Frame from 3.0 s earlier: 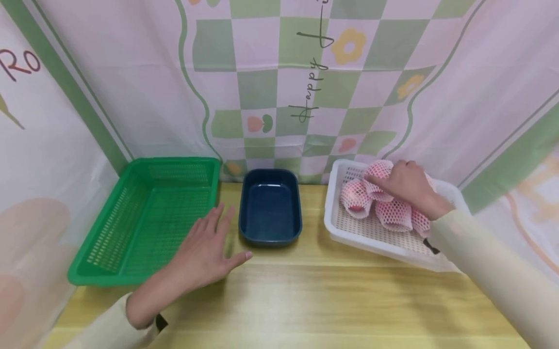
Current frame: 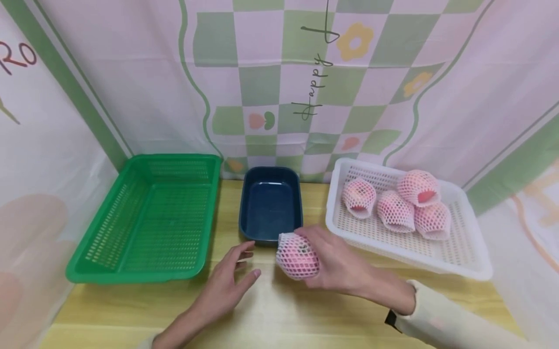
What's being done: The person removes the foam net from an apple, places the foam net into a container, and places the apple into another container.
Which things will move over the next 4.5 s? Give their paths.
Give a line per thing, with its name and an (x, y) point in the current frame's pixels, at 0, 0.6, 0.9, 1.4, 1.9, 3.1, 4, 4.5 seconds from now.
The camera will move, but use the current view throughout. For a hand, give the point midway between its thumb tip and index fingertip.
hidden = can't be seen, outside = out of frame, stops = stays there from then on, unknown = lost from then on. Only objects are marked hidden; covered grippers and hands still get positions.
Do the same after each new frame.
red apple: (300, 257) (285, 276) (283, 278) (280, 280) (274, 282) (265, 283) (255, 284) (257, 281)
white foam net: (298, 256) (283, 276) (282, 278) (279, 280) (277, 282) (274, 283) (275, 265) (282, 227)
left hand: (269, 257) (275, 266) (276, 270) (283, 278) (285, 284) (280, 282) (273, 283) (274, 279)
right hand: (312, 257) (298, 275) (295, 277) (292, 279) (289, 279) (294, 277) (308, 258) (310, 220)

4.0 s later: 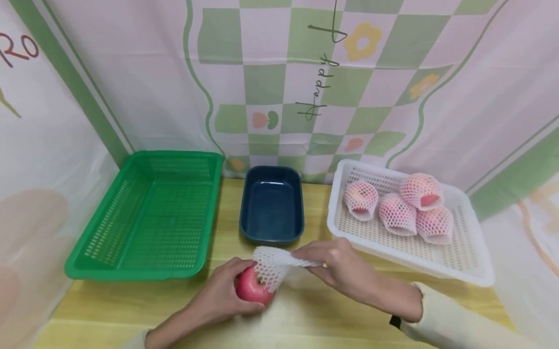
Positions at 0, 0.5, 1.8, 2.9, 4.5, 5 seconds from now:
red apple: (255, 285) (257, 282) (206, 207) (161, 179) (163, 187) (162, 186)
white foam net: (276, 267) (284, 229) (272, 187) (280, 186) stops
left hand: (274, 284) (275, 281) (221, 200) (172, 170) (174, 186) (170, 183)
right hand: (309, 261) (312, 222) (290, 177) (327, 167) unknown

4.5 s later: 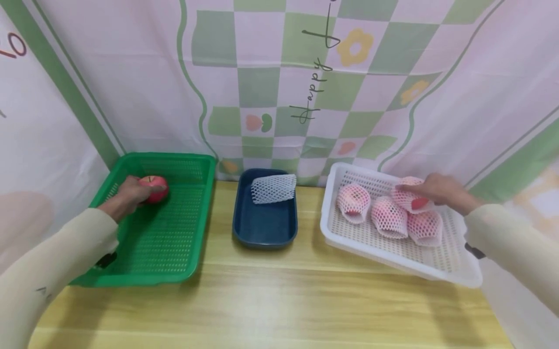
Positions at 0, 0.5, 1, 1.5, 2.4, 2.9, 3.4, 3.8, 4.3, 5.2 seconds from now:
red apple: (412, 195) (411, 194) (410, 194) (407, 191) (370, 190) (352, 194) (327, 212) (308, 228) (295, 254) (281, 272)
white foam net: (411, 194) (409, 193) (409, 194) (406, 191) (368, 190) (351, 194) (324, 212) (305, 228) (293, 254) (279, 272)
left hand: (166, 188) (161, 185) (164, 186) (163, 181) (167, 174) (188, 183) (220, 203) (242, 226) (261, 264) (267, 270)

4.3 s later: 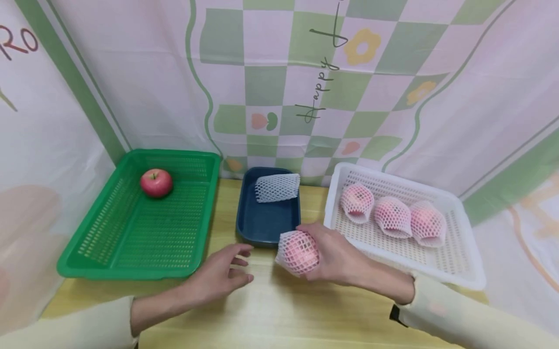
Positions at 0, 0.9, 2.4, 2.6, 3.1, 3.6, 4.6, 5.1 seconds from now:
red apple: (300, 252) (285, 270) (279, 274) (277, 275) (275, 276) (273, 275) (263, 267) (260, 272)
white foam net: (298, 252) (283, 270) (278, 275) (277, 276) (278, 277) (278, 275) (276, 269) (282, 264)
left hand: (265, 262) (270, 268) (282, 276) (284, 277) (287, 277) (287, 275) (275, 267) (277, 272)
right hand: (313, 252) (297, 270) (288, 273) (286, 273) (284, 273) (286, 273) (309, 265) (317, 255)

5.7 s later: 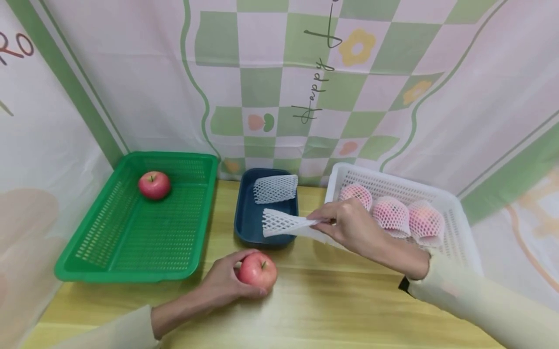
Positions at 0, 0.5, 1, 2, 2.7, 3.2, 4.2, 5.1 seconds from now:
red apple: (259, 272) (254, 265) (246, 249) (199, 192) (172, 175) (174, 180) (189, 184) (194, 186)
white foam net: (285, 224) (279, 203) stops
left hand: (274, 271) (272, 262) (264, 247) (215, 189) (185, 168) (185, 175) (202, 186) (200, 180)
right hand: (321, 223) (308, 200) (297, 199) (316, 178) (369, 190) (365, 201) (359, 206) (358, 205)

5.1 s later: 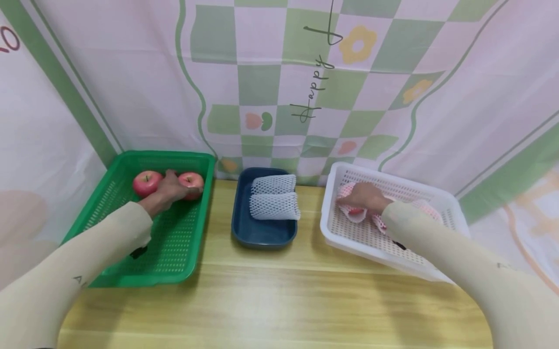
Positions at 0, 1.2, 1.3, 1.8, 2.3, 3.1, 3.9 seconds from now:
red apple: (353, 202) (357, 187) (355, 186) (346, 186) (330, 197) (298, 235) (280, 266)
white foam net: (353, 203) (357, 189) (355, 188) (344, 187) (327, 197) (295, 235) (277, 266)
left hand: (196, 180) (198, 169) (200, 168) (219, 178) (235, 194) (254, 225) (264, 259)
right hand: (357, 205) (368, 191) (367, 189) (358, 190) (344, 199) (314, 235) (296, 265)

